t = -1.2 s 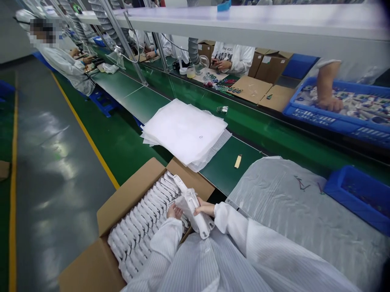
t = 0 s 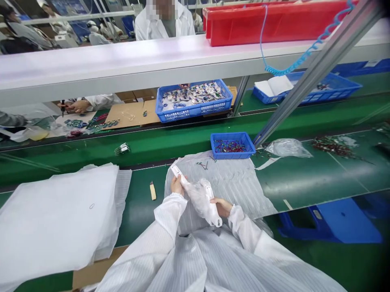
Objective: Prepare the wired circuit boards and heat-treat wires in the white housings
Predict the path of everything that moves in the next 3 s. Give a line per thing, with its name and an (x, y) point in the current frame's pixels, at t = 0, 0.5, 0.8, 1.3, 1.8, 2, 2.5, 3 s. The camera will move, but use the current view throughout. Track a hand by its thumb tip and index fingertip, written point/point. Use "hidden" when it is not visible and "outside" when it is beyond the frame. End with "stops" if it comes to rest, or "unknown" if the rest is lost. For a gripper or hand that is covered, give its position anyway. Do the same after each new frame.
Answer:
white plastic housing: (179, 175) (173, 184) (182, 189) stops
bunch of white plastic housings: (206, 203) (219, 196) (216, 192) (218, 193) (222, 191) (223, 190) (227, 191) (225, 192)
bunch of clear plastic bags: (196, 195) (208, 190) (204, 188) (202, 196) (208, 220) (216, 219) (215, 218) (221, 219)
left hand: (181, 173)/(181, 174) (175, 180)/(174, 181) (195, 184)/(192, 178) (192, 186)/(193, 187) (214, 201)/(213, 207) (225, 202)/(224, 208) (220, 204)/(219, 210) (222, 206)/(222, 208)
right hand: (210, 202)/(201, 199) (218, 200)/(215, 191) (212, 199)/(212, 189) (220, 187)/(212, 188) (232, 194)/(225, 195) (234, 196)/(226, 196) (241, 202)/(239, 204) (238, 202)/(239, 203)

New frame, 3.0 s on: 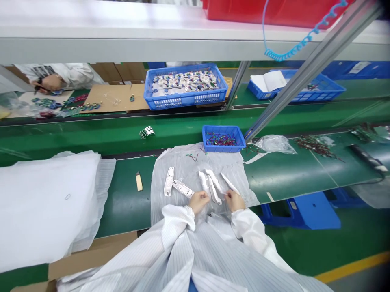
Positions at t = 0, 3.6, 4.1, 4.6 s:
bunch of clear plastic bags: (207, 210) (199, 207) (181, 218) outside
left hand: (209, 198)/(209, 200) (188, 196)/(187, 200) (168, 203)/(183, 201) unknown

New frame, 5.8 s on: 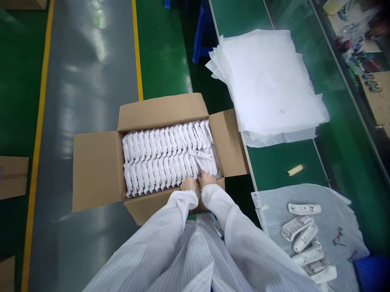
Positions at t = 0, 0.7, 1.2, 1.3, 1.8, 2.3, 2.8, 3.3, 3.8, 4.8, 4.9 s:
bunch of clear plastic bags: hidden (194, 187) (195, 196) (194, 196) (186, 187) (190, 192) (179, 194) (180, 190) (191, 185) (213, 213) (215, 216)
left hand: (195, 181)/(191, 182) (195, 175)/(192, 177) (196, 180)/(198, 182) (194, 180)/(196, 181) (187, 178)/(186, 175) (193, 177)/(193, 179) (179, 182)/(178, 181) (182, 180)/(179, 179) (182, 184)/(181, 187) (187, 181)/(184, 178) (186, 182)/(183, 179)
right hand: (200, 177)/(203, 176) (204, 178)/(203, 179) (199, 184)/(196, 178) (198, 181)/(195, 179) (198, 180)/(197, 181) (196, 181)/(193, 179) (197, 179)/(197, 181) (198, 180)/(199, 182) (205, 194)/(206, 197) unknown

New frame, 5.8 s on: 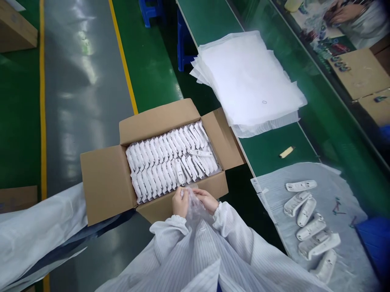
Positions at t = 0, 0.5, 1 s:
bunch of clear plastic bags: (194, 208) (179, 222) (174, 222)
left hand: (186, 192)/(187, 196) (169, 212)/(165, 217) (164, 214)/(161, 220)
right hand: (191, 194)/(188, 194) (188, 172)/(197, 157) (184, 174)/(195, 157)

